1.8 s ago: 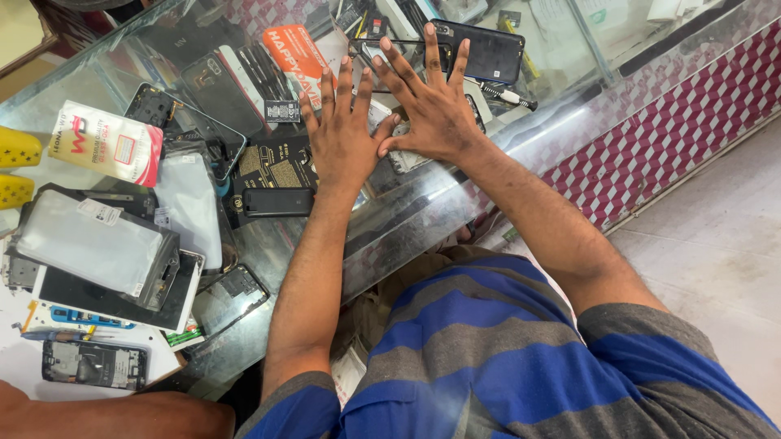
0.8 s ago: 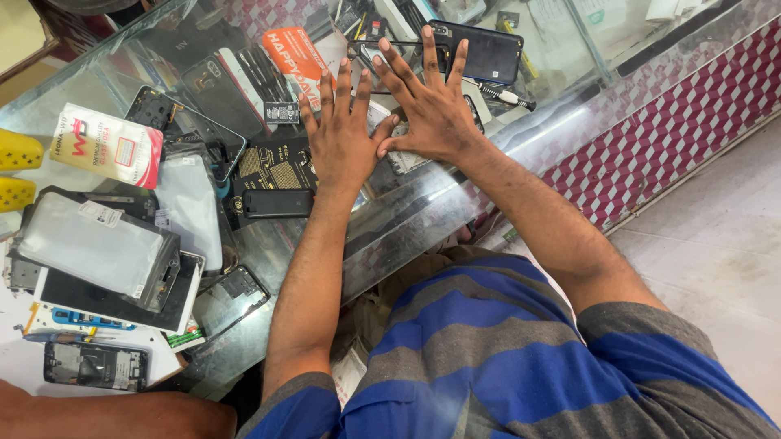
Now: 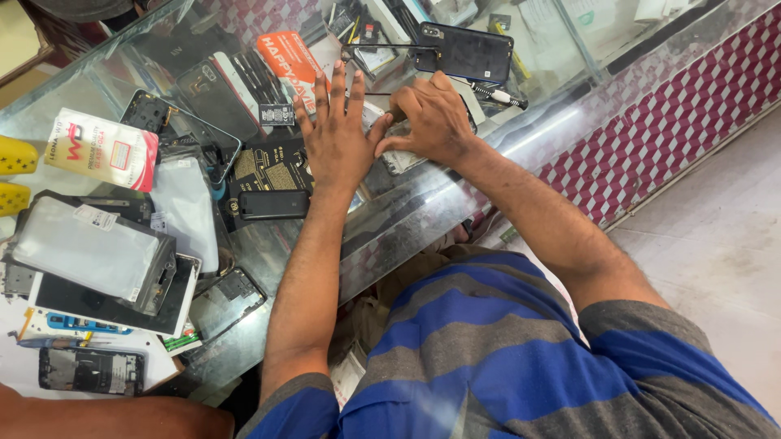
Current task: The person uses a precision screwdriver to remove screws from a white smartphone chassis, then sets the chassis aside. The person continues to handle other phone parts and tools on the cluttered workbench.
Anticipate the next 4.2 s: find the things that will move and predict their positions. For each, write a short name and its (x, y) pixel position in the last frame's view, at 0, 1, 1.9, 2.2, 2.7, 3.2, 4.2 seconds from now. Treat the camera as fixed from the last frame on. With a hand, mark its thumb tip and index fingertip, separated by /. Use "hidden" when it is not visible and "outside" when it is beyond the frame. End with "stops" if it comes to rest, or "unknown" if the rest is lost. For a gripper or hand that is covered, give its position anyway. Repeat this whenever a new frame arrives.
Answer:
left hand: (391, 117)/(356, 71) (395, 117)/(360, 72) (394, 116)/(362, 69) (388, 119)/(352, 68) (412, 117)/(353, 66) (379, 107)/(346, 106) (370, 101)/(357, 133)
right hand: (375, 154)/(399, 108) (395, 100)/(417, 108) (422, 102)/(435, 112) (391, 103)/(399, 77) (373, 152)/(385, 59) (375, 167)/(406, 62) (414, 125)/(422, 134)

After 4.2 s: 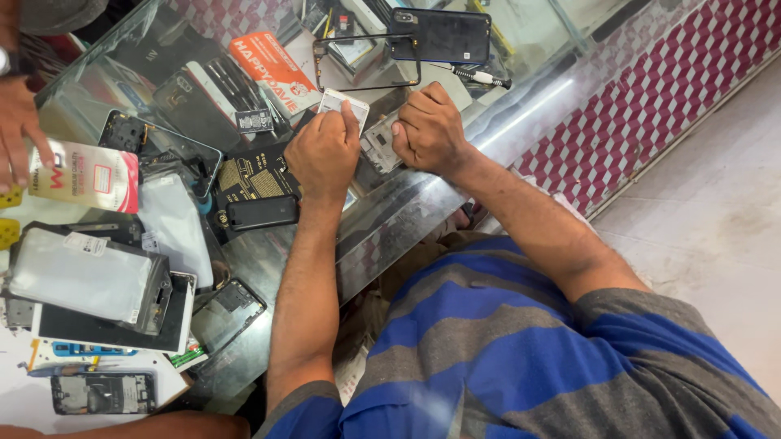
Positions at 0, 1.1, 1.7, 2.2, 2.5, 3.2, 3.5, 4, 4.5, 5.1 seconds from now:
left hand: (347, 103)/(338, 137) (347, 111)/(335, 144) (350, 107)/(338, 139) (357, 102)/(345, 128) (353, 95)/(345, 92) (356, 86)/(346, 94) (353, 84)/(342, 95) (347, 90)/(339, 106) (356, 137)/(340, 127) (337, 122)/(326, 152)
right hand: (395, 123)/(405, 132) (394, 129)/(388, 124) (388, 151)/(374, 85) (374, 170)/(370, 73) (367, 103)/(374, 100) (405, 92)/(430, 101) (403, 99)/(389, 87) (445, 110)/(450, 96) (425, 156)/(427, 161) (410, 157)/(438, 176)

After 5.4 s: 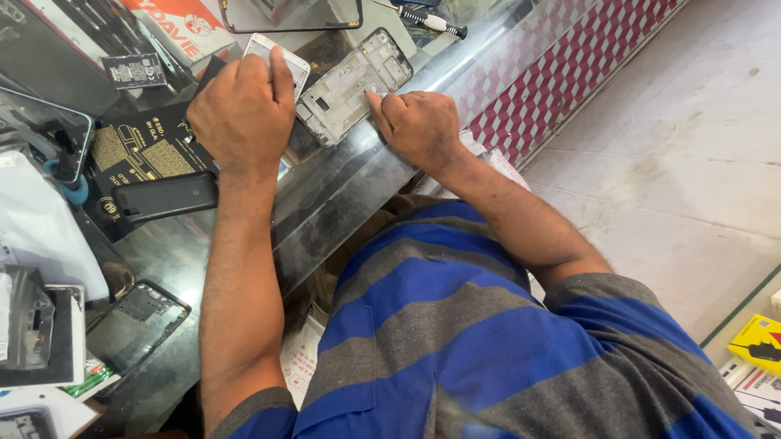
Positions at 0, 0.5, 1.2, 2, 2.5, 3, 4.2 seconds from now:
black and white precision screwdriver: (432, 22) (432, 22) (432, 22) (445, 23) outside outside outside
left hand: (275, 52)/(258, 92) (276, 57)/(259, 98) (265, 39)/(253, 85) (308, 120)/(297, 128) (453, 402)/(442, 382) outside/(477, 399) (465, 430)/(488, 398)
right hand: (365, 99)/(398, 126) (366, 116)/(382, 98) (360, 150)/(365, 58) (443, 19)/(442, 1) (451, 4)/outside outside outside

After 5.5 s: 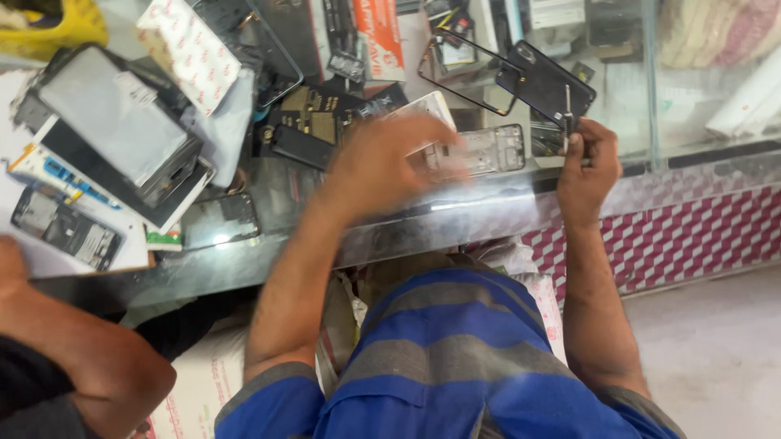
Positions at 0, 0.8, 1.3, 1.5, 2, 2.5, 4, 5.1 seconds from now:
white smartphone chassis: (415, 119) (409, 129) (408, 97) (401, 94) (377, 62) (384, 47) (402, 59) (387, 57)
black and white precision screwdriver: (569, 122) (577, 119) (580, 119) (527, 132) (450, 68) (460, 67) (471, 76) (463, 68)
left hand: (451, 182)/(441, 150) (418, 111)/(410, 97) (400, 66)/(390, 84) (381, 63)/(407, 53) (341, 44)/(386, 16) (352, 35)/(383, 1) (376, 49)/(401, 20) (356, 41)/(394, 25)
right hand: (575, 135)/(579, 124) (591, 133)/(572, 115) (577, 132)/(574, 120) (511, 131)/(519, 111) (440, 74)/(420, 71) (462, 73)/(437, 70) (470, 81)/(453, 77) (461, 77)/(438, 70)

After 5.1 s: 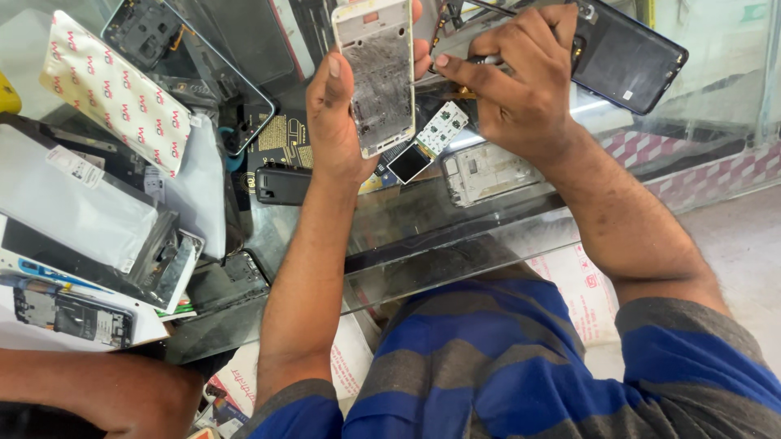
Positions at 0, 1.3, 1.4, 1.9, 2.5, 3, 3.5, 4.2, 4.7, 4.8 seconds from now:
white smartphone chassis: (376, 73) (399, 89) (394, 87) (412, 89) (406, 94) (408, 89) (406, 85) (401, 85) stops
black and white precision screwdriver: (478, 62) (487, 76) (496, 46) (496, 57) (515, 82) (540, 80) (523, 101) (516, 113) stops
left hand: (330, 69)/(379, 22) (356, 59)/(410, 44) (351, 60)/(405, 43) (376, 72)/(408, 30) (377, 67)/(416, 49) (373, 68)/(408, 25) (370, 56)/(425, 39) (357, 48)/(421, 40) (351, 50)/(416, 40) (349, 50)/(416, 41)
right hand: (476, 72)/(445, 72) (480, 82)/(453, 84) (489, 55)/(464, 54) (500, 66)/(465, 67) (496, 71)/(503, 36) (517, 74)/(497, 70) (503, 83)/(482, 87) (475, 98)/(470, 105) (476, 98)/(470, 110) (470, 103)/(467, 112)

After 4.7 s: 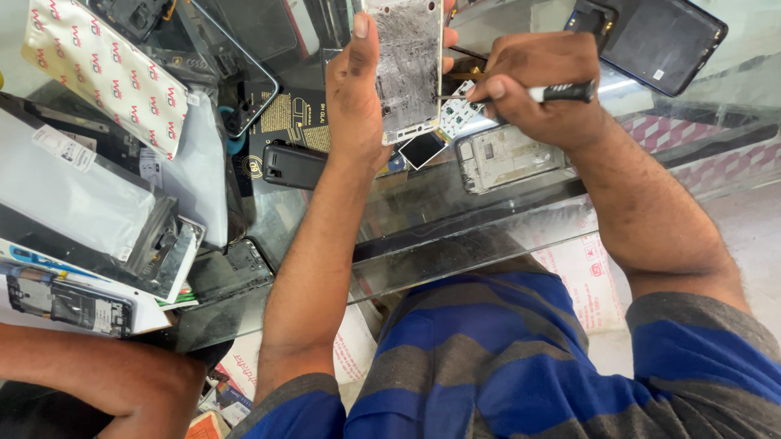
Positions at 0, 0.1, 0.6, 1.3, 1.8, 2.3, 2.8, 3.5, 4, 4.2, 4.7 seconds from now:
white smartphone chassis: (406, 66) (405, 67) (403, 69) (403, 54) (414, 46) (414, 37) (421, 32) (433, 35) (431, 26) (430, 27) (431, 21)
black and white precision screwdriver: (528, 94) (527, 94) (514, 111) (510, 122) (519, 117) (521, 106) (520, 102) (526, 104) (512, 108) (512, 108) (520, 97)
keypad phone circuit board with small screen: (442, 129) (442, 129) (442, 129) (455, 138) stops
left hand: (355, 23)/(425, 13) (353, 24)/(424, 14) (351, 30)/(422, 16) (350, 34)/(432, 12) (383, 55)/(439, 15) (408, 78)/(428, 27) (418, 67)/(409, 14) (419, 57)/(420, 19) (413, 52)/(416, 15) (413, 53)/(413, 19) (411, 52)/(415, 23)
right hand: (489, 77)/(482, 90) (482, 82)/(479, 92) (461, 115)/(477, 105) (458, 103)/(465, 92) (460, 94)/(467, 81) (462, 85)/(476, 70) (459, 86)/(467, 73) (472, 82)/(478, 74) (461, 87)/(462, 76) (460, 86)/(461, 75) (464, 72)/(469, 63)

